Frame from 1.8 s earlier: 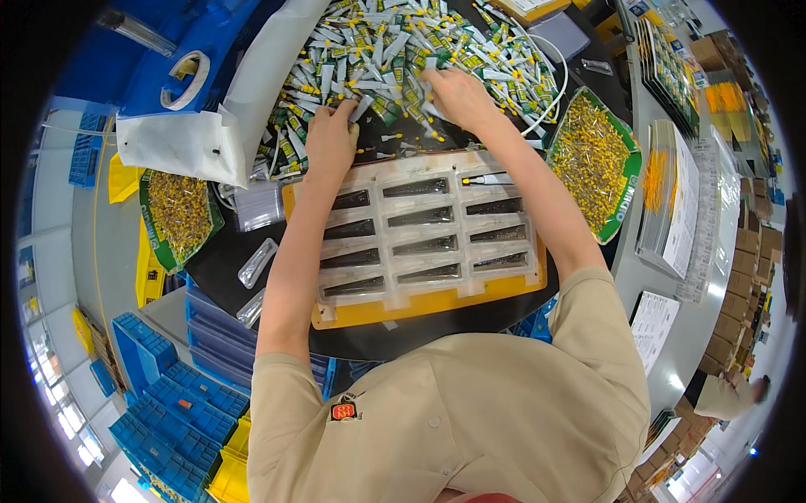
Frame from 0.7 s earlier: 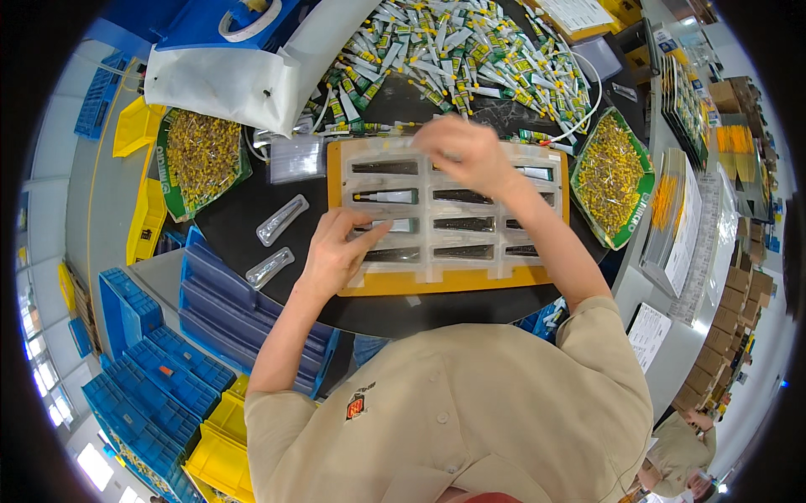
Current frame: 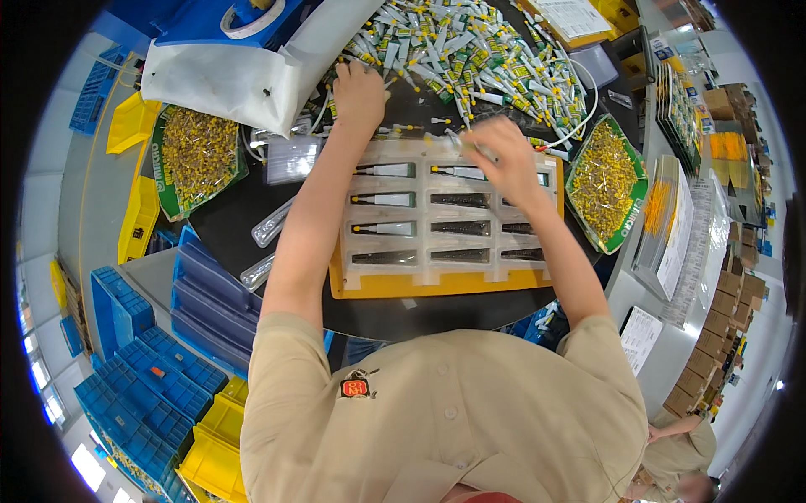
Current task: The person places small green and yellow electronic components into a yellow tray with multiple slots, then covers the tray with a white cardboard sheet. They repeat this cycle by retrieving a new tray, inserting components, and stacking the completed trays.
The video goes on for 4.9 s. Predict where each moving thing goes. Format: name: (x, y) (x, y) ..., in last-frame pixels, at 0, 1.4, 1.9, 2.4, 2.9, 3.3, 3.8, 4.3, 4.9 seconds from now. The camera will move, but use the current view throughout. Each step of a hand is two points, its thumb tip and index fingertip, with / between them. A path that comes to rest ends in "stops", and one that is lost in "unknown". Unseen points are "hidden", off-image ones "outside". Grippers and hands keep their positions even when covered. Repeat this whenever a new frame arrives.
green and white tube: hidden hidden hidden (535, 144) (526, 227) stops
green and white tube: hidden hidden hidden (475, 230) (527, 253) stops
left hand: (380, 93)/(371, 81) (420, 98)/(424, 83) (460, 272)/(479, 260) (455, 245)/(482, 221) (508, 266)/(533, 255) (447, 76)/(433, 52) (593, 188)/(617, 163) (584, 189)/(595, 165) (607, 182)/(619, 162)
right hand: (467, 153)/(467, 142) (489, 101)/(492, 91) (522, 180)/(515, 173) (540, 149)/(537, 138) (550, 203)/(549, 196) (580, 205)/(574, 186) (603, 195)/(600, 180) (618, 189)/(618, 183) (617, 177)/(616, 172)

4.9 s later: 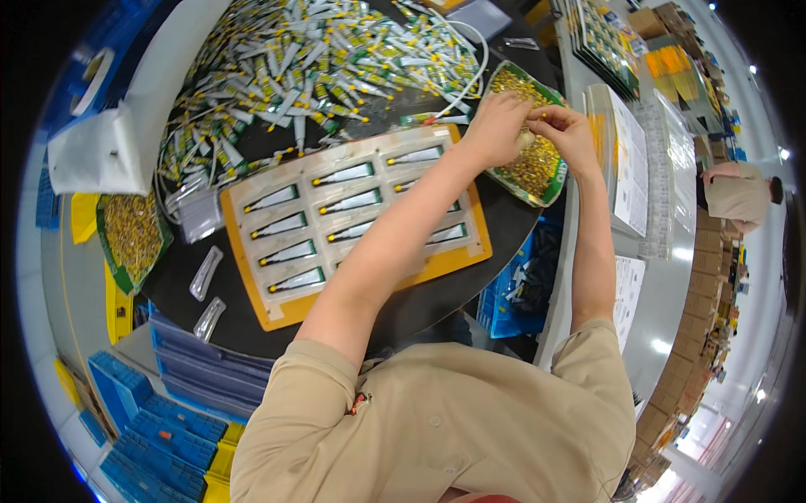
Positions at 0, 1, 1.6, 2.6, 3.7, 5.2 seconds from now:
bunch of yellow nozzles: (526, 121) (255, 249) (311, 228) (320, 234) (354, 260) hidden
left hand: (522, 132)/(529, 107) (250, 266)/(252, 261) (296, 236)/(296, 227) (300, 253)/(302, 242) (343, 274)/(347, 262) (233, 255)/(210, 222)
right hand: (531, 123)/(528, 118) (307, 198)/(300, 194) (375, 167)/(372, 160) (422, 166)/(421, 161) (412, 253)/(405, 236) (402, 253)/(397, 245)

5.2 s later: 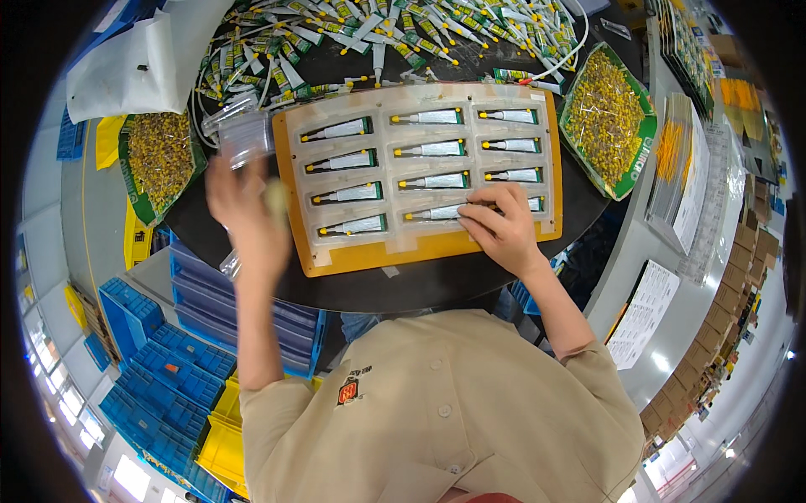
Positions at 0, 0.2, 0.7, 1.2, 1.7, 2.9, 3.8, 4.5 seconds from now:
yellow slotted tray: (426, 174) (426, 174) (426, 174) (426, 174) (426, 174) (541, 116) outside outside
white printed backing card: hidden (691, 183) (696, 158) (495, 178) (446, 207) (557, 132) hidden outside
printed blister card of tubes: hidden hidden hidden hidden hidden (158, 114) (449, 200) (632, 322)
round black turntable with tubes: (397, 44) (397, 44) (397, 44) (397, 44) (395, 36) (379, 44) (397, 34) (397, 34)
left hand: (278, 187)/(256, 148) (361, 266)/(362, 227) (351, 262)/(346, 227) (259, 213)/(243, 180) (394, 179)/(391, 135) (358, 304)/(366, 289) (373, 316)/(369, 293) (242, 208)/(234, 203)
right hand: (472, 214)/(469, 205) (471, 208)/(472, 203) (680, 192)/(685, 188) (587, 252)/(572, 239) (639, 183)/(635, 173) (566, 137)/(575, 115) (366, 206)/(391, 161) (626, 377)/(625, 371)

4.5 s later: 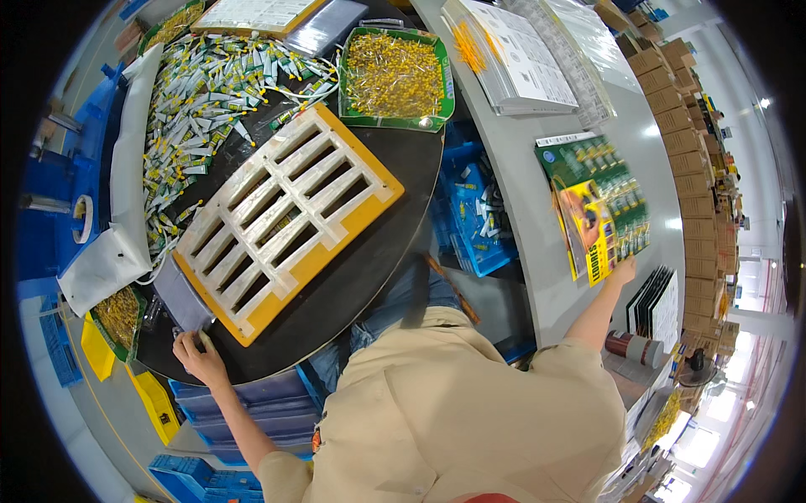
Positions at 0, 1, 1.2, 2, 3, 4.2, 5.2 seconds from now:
printed blister card of tubes: (592, 205) (569, 169) stops
small stack of clear blisters: (201, 337) (237, 301) (240, 284) (286, 327) (304, 284) (344, 243) (206, 349)
left hand: (198, 334)/(190, 333) (234, 288)/(236, 290) (229, 279)/(233, 283) (277, 311)/(282, 317) (293, 266)/(300, 279) (335, 222)/(339, 233) (249, 247)/(213, 227)
right hand: (632, 253)/(629, 249) (247, 277)/(244, 266) (217, 228)/(213, 223) (274, 285)/(259, 278) (291, 226)/(282, 216) (340, 193)/(328, 183) (294, 87)/(298, 76)

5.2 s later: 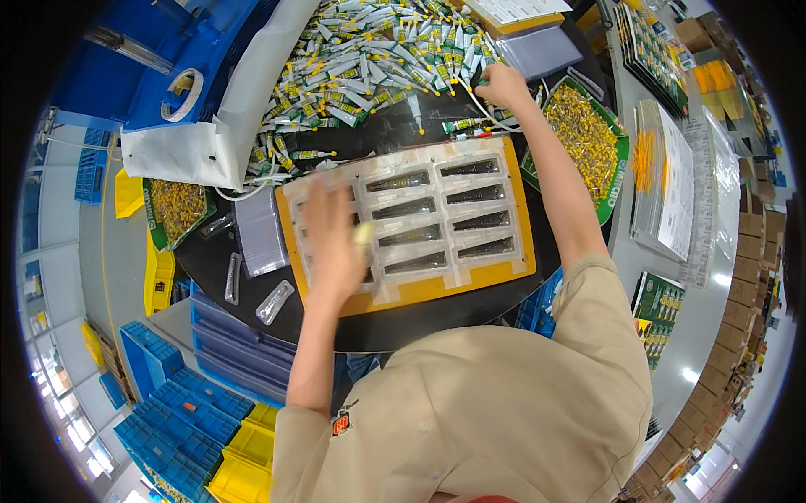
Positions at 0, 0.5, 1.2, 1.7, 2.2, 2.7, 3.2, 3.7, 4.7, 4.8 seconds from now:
green and white tube: (485, 83) (471, 170) stops
green and white tube: hidden hidden hidden (345, 186) (328, 198) stops
green and white tube: hidden hidden (355, 106) (344, 211) (334, 225) stops
green and white tube: hidden hidden hidden hidden hidden hidden hidden hidden (447, 124) (461, 134)
left hand: (364, 229)/(337, 189) (393, 121)/(380, 96) (355, 114)/(352, 101) (340, 222)/(344, 202) (331, 255)/(332, 235) (343, 268)/(346, 257) (325, 146)/(325, 134) (419, 282)/(431, 266) (359, 138)/(367, 121) (363, 141)/(369, 124)
right hand: (477, 89)/(485, 79) (494, 155)/(480, 145) (426, 164)/(418, 157) (354, 183)/(352, 176) (350, 121)/(353, 99) (343, 164)/(347, 156) (365, 101)/(372, 97) (352, 102)/(363, 96) (449, 124)/(444, 113) (480, 143)/(474, 131)

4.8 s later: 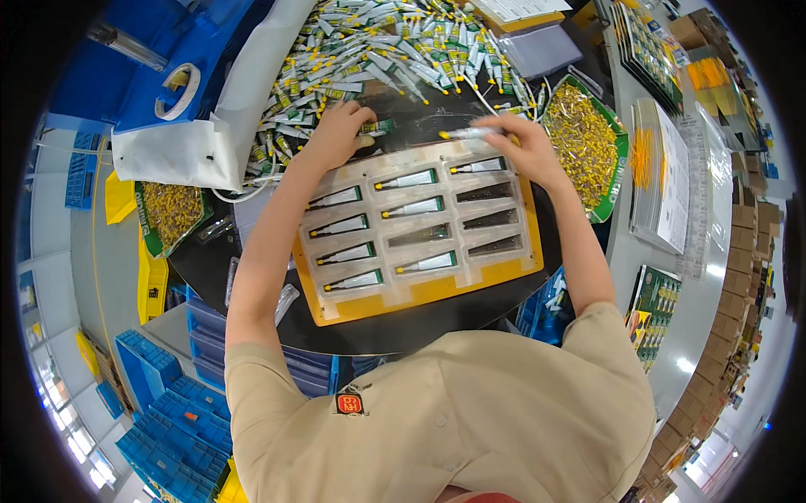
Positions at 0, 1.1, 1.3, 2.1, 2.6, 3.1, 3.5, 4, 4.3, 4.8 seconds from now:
green and white tube: (375, 127) (424, 235) stops
green and white tube: (471, 132) (488, 193) stops
green and white tube: hidden (463, 244) (496, 242) stops
bunch of yellow nozzles: hidden hidden hidden hidden hidden hidden (543, 134) (347, 204) (361, 194) (438, 205)
left hand: (365, 139)/(372, 122) (455, 250)/(458, 237) (489, 250)/(485, 241) (325, 89)/(292, 78) (595, 161)/(600, 117) (595, 153)/(602, 129) (538, 145)/(543, 147) (337, 222)/(338, 216) (350, 215)/(351, 204) (418, 213)/(419, 207)
right hand: (486, 141)/(480, 129) (505, 220)/(496, 213) (519, 219)/(506, 210) (563, 153)/(562, 137) (593, 149)/(591, 139) (595, 150)/(591, 141) (551, 134)/(547, 125) (428, 176)/(427, 168) (438, 201)/(435, 193) (504, 169)/(502, 162)

